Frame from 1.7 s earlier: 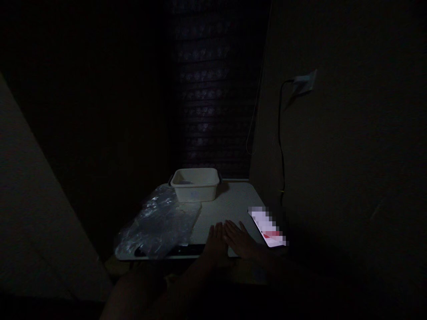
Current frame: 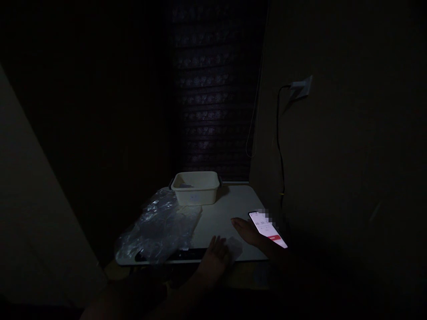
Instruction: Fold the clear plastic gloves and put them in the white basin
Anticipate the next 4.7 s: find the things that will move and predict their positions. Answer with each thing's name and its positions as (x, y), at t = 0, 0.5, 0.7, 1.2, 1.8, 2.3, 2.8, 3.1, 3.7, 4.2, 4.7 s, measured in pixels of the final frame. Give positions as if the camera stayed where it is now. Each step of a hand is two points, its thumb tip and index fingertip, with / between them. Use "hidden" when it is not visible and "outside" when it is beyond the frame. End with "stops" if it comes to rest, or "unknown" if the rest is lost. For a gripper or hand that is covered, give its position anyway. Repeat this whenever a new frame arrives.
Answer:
folded clear plastic glove: (232, 247) (222, 224) (220, 223) (218, 213) (207, 183) (204, 200) (202, 194) hidden hidden hidden hidden
small clear plastic packet: hidden hidden hidden hidden hidden hidden hidden hidden (190, 221) (191, 224) (207, 217)
left hand: (228, 260)/(231, 255) (214, 218)/(217, 219) (212, 217)/(215, 217) (197, 209)/(202, 202) (186, 204)/(190, 201) (185, 213)/(188, 212) (185, 202)/(189, 200) (186, 194)/(189, 192) (175, 205)/(183, 196) (184, 216)/(189, 211) (198, 222)/(202, 214)
right hand: (233, 222)/(229, 221) (223, 220)/(221, 218) (221, 218)/(219, 219) (221, 210)/(218, 212) (210, 180)/(208, 181) (206, 197)/(204, 197) (207, 185)/(205, 185) (212, 186)/(210, 187) (202, 215)/(197, 213) (200, 217)/(200, 219) (213, 206)/(210, 207)

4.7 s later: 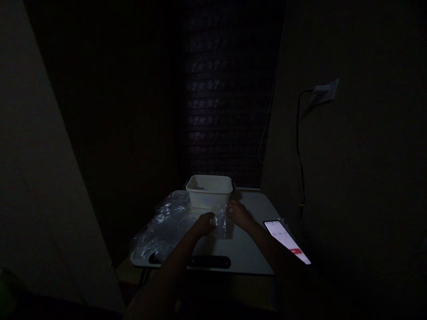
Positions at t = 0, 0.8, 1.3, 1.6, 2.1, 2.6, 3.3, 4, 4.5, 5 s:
clear plastic glove: hidden (170, 224) (181, 231) (182, 231) (203, 217) (230, 213) (247, 231) (248, 237) (247, 239) (244, 237)
small clear plastic packet: (222, 222) (221, 232) (223, 237) (223, 238) (215, 237) stops
left hand: (212, 227)/(216, 219) (197, 205)/(199, 202) (178, 203)/(175, 205) (178, 200)/(178, 195) (193, 202)/(197, 188) (220, 196)/(221, 188) (229, 233)/(227, 225) (244, 251)/(246, 252) (255, 265)/(251, 245) (254, 258)/(245, 240)
right hand: (228, 212)/(226, 213) (226, 217)/(225, 219) (223, 218)/(222, 220) (230, 223)/(231, 226) (219, 222)/(211, 219) (234, 217)/(232, 209) (256, 214)/(253, 211) (255, 221)/(253, 225) (255, 234)/(252, 237) (254, 227)/(247, 226)

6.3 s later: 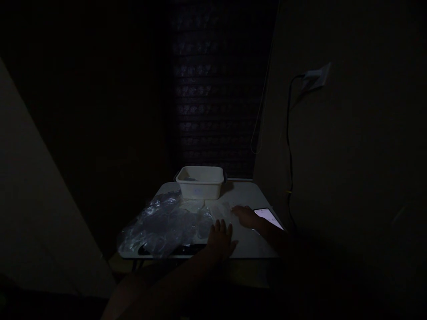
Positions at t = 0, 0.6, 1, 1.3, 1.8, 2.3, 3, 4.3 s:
left hand: (238, 242)/(231, 225) (238, 243)/(231, 227) (235, 238)/(229, 223) (233, 231)/(229, 218) (253, 259)/(255, 255) (254, 263)/(255, 257) (257, 281)/(256, 272) (264, 267)/(258, 241)
right hand: (241, 218)/(231, 214) (235, 215)/(226, 211) (240, 211)/(233, 209) (257, 210)/(256, 212) (254, 212)/(252, 214) (250, 213)/(246, 208) (236, 208)/(235, 211) (243, 215)/(237, 216)

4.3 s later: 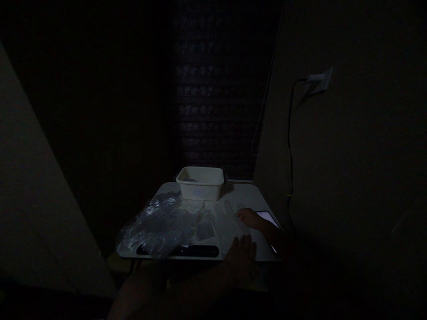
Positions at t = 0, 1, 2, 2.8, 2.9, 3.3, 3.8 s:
clear plastic glove: (235, 224) (225, 228) (234, 228) stops
left hand: (261, 270)/(257, 244) (224, 268)/(225, 242) (225, 235)/(221, 225) (225, 237)/(223, 227) (225, 237)/(223, 226) (225, 239)/(224, 226) (223, 268)/(234, 243)
right hand: (242, 217)/(236, 218) (212, 220)/(209, 212) (242, 216)/(239, 216) (242, 223)/(233, 219) (238, 223)/(228, 217) (237, 224)/(230, 219) (252, 224)/(240, 219)

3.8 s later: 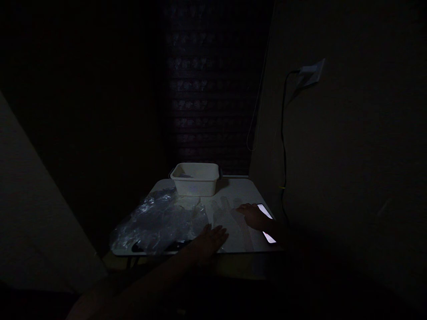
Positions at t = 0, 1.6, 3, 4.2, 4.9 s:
right hand: (247, 217)/(235, 213) (242, 222)/(242, 219) (241, 222)/(242, 221) (245, 215)/(242, 207) (235, 226)/(235, 215)

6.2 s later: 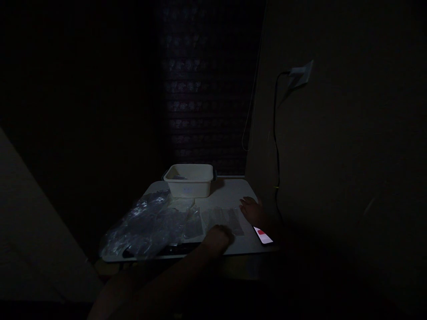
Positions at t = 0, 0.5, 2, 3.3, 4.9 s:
clear plastic glove: (222, 220) (228, 213) (220, 207) (221, 208) (219, 223)
left hand: (227, 240)/(228, 241) (217, 206)/(220, 209) (209, 203)/(214, 199) (207, 202)/(209, 200) (216, 233)/(209, 218)
right hand: (241, 206)/(239, 203) (243, 194)/(234, 198) (235, 200)/(232, 198) (235, 203)/(229, 199) (236, 217)/(229, 210)

